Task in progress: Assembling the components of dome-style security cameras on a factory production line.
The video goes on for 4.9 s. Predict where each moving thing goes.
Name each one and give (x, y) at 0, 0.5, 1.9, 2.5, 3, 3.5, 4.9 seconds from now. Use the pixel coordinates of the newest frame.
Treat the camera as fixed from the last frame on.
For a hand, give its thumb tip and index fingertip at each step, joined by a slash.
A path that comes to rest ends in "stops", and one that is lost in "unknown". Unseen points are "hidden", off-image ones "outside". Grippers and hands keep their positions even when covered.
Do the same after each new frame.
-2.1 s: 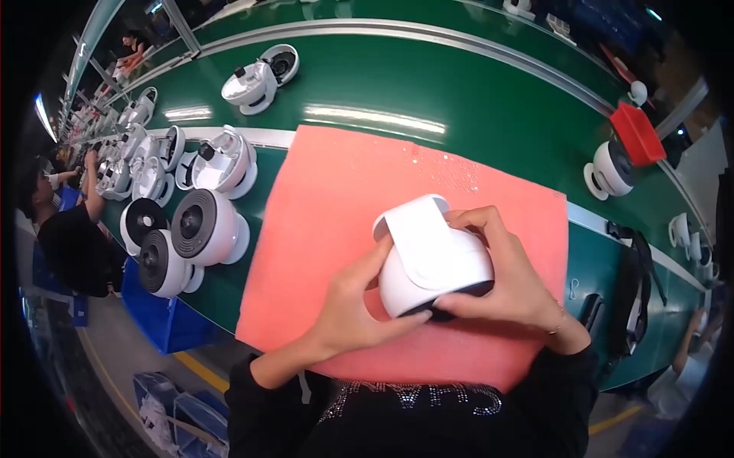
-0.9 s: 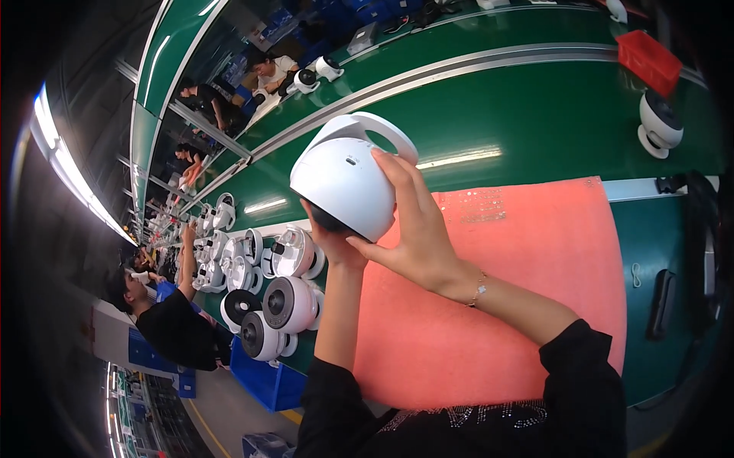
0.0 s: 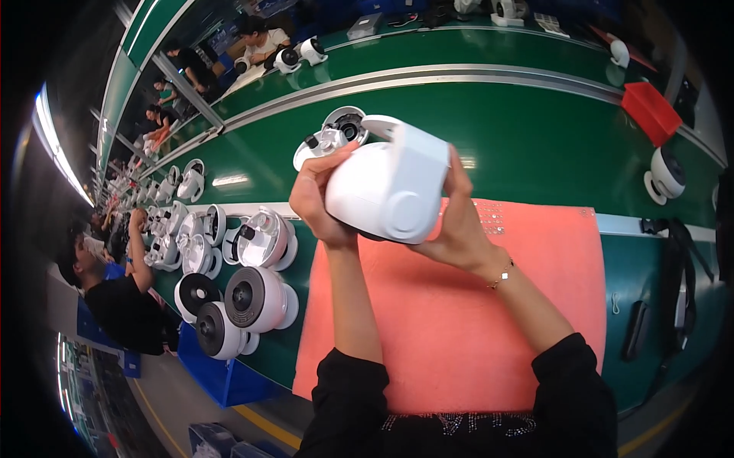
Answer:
white dome security camera: (388, 183) (404, 186) (657, 176) stops
white dome security camera: (325, 142) (325, 142) (416, 173) (440, 338) (460, 331) (449, 330) (452, 326)
left hand: (297, 176)/(342, 154) (292, 188)/(334, 159) (360, 138)/(387, 143) (500, 296)/(506, 293) (443, 376)/(445, 342) (452, 375)/(423, 331) (440, 351)/(419, 335)
right hand: (400, 236)/(443, 152) (412, 234)/(440, 160) (539, 251)/(524, 248) (515, 382)/(492, 325) (508, 295)/(491, 264) (493, 314)/(485, 270) (471, 305)/(466, 278)

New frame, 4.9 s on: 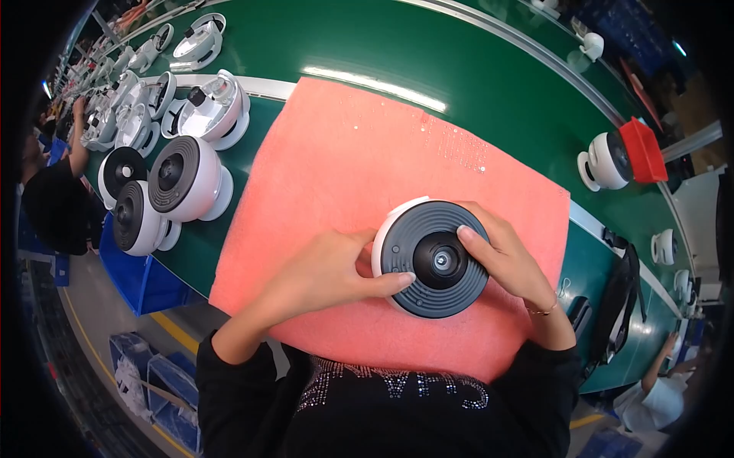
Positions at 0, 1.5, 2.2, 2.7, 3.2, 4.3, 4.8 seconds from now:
white dome security camera: (434, 258) (684, 92) hidden (533, 92) (588, 133) stops
white dome security camera: (197, 44) (197, 44) (197, 44) (197, 44) (197, 44) (293, 23) (458, 12)
left hand: (402, 284)/(376, 259) (303, 94)/(333, 63) (428, 38)/(451, 53) (454, 221)/(466, 162) (459, 219)/(466, 175) (288, 38)/(283, 44) (362, 13)/(379, 47)
right hand: (453, 240)/(449, 208) (366, 162)/(482, 38) (532, 75)/(482, 64) (532, 101)/(527, 99) (411, 147)/(411, 131) (410, 153)/(416, 116) (502, 171)/(489, 146)

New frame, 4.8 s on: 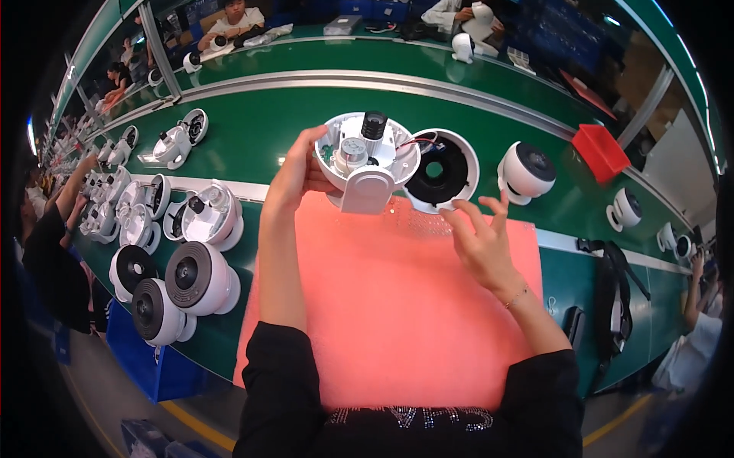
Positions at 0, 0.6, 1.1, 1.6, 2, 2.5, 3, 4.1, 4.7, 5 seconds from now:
white dome security camera: (367, 160) (387, 341) (392, 325) (387, 323) (375, 319) (369, 315) (361, 315) (292, 251) (271, 184) (261, 182)
left hand: (319, 125)/(338, 151) (434, 311)/(425, 318) (378, 386)/(365, 343) (388, 392)/(365, 344) (364, 362)/(331, 348) (359, 353)/(325, 347) (359, 350)/(319, 347) (331, 311)/(298, 232) (267, 259)/(256, 196) (257, 252)/(252, 185)
right hand: (464, 232)/(445, 214) (457, 357)/(440, 314) (453, 317)/(443, 281) (428, 322)/(421, 286) (406, 296)/(418, 287) (400, 344)/(387, 302) (398, 351)/(358, 333) (329, 286)/(344, 217) (311, 231)/(309, 157) (290, 256)/(306, 149)

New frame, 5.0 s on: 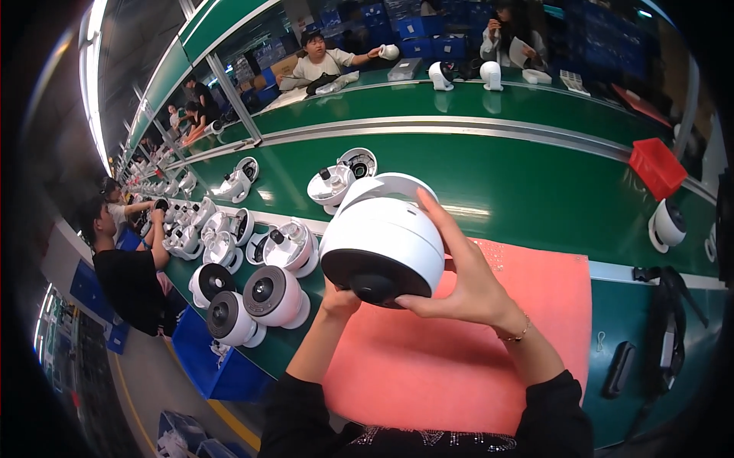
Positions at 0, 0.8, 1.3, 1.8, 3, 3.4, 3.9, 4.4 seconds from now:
white dome security camera: (382, 240) (435, 196) (523, 191) (537, 204) stops
white dome security camera: (334, 183) (334, 183) (373, 181) (386, 174) (452, 335) (444, 330) (441, 329) (443, 335)
left hand: (364, 292)/(357, 222) (380, 205)/(404, 194) (375, 177)/(378, 180) (363, 177)/(366, 178) (427, 372)/(436, 351) (422, 376)/(422, 348) (429, 358)/(399, 347) (430, 364)/(398, 355)
right hand: (403, 304)/(419, 196) (409, 259)/(460, 183) (531, 184)/(517, 191) (516, 204)/(542, 165) (513, 353)/(512, 321) (486, 345)/(492, 320) (482, 316)/(510, 330) (482, 322)/(508, 324)

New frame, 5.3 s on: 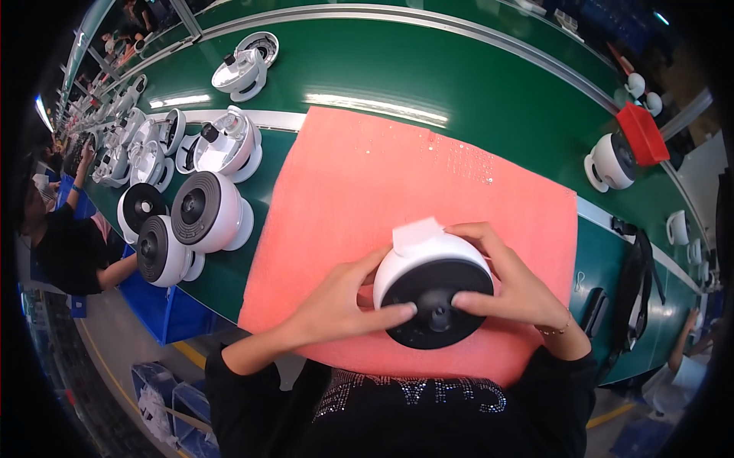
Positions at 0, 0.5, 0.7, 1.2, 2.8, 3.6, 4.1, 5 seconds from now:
white dome security camera: (432, 286) (441, 214) (402, 141) (417, 113) (429, 92) (503, 98) (560, 114) (582, 134)
white dome security camera: (241, 72) (241, 72) (241, 72) (241, 72) (241, 72) (241, 72) (371, 49) (432, 246)
left hand: (416, 313)/(401, 245) (397, 260)/(376, 160) (327, 226)/(318, 136) (335, 162)/(345, 104) (333, 126)/(368, 84) (382, 68)/(375, 69) (345, 65)/(335, 68) (470, 220)/(465, 228)
right hand: (450, 299)/(453, 232) (425, 249)/(466, 133) (431, 253)/(453, 93) (413, 186)/(466, 72) (415, 208)/(487, 72) (511, 101)/(520, 101) (555, 119)/(592, 121) (508, 315)/(495, 274)

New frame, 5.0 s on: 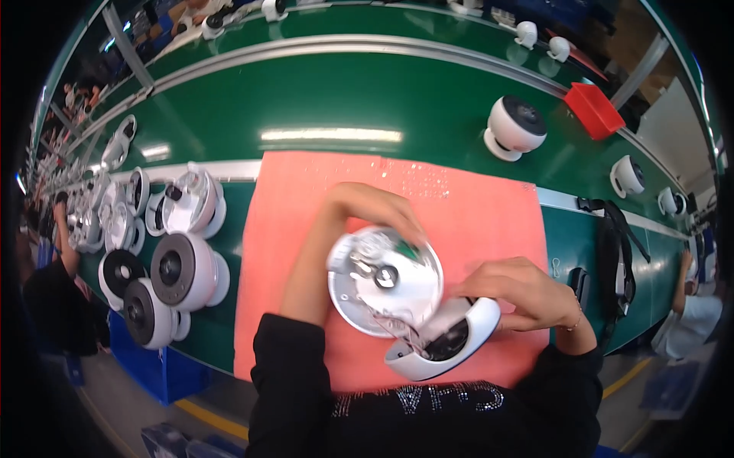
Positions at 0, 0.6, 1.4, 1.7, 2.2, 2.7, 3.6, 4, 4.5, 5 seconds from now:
white dome security camera: (387, 281) (419, 303) (413, 311) (407, 312) (408, 308) (404, 304) (401, 274) (477, 65) (432, 96) (539, 94)
left hand: (425, 243)/(423, 250) (388, 357)/(383, 324) (401, 364)/(370, 324) (389, 348)/(346, 333) (381, 333)/(333, 328) (383, 329)/(327, 326) (388, 326)/(341, 219) (247, 233)/(259, 153) (255, 231)/(276, 134) (357, 109)/(355, 112)
right hand: (483, 324)/(459, 289) (464, 269)/(445, 252) (438, 295)/(431, 274) (429, 288)/(442, 272) (422, 272)/(442, 261) (433, 351)/(387, 313) (403, 306)/(396, 208) (347, 254)/(366, 82) (327, 235)/(360, 86) (393, 112)/(377, 118)

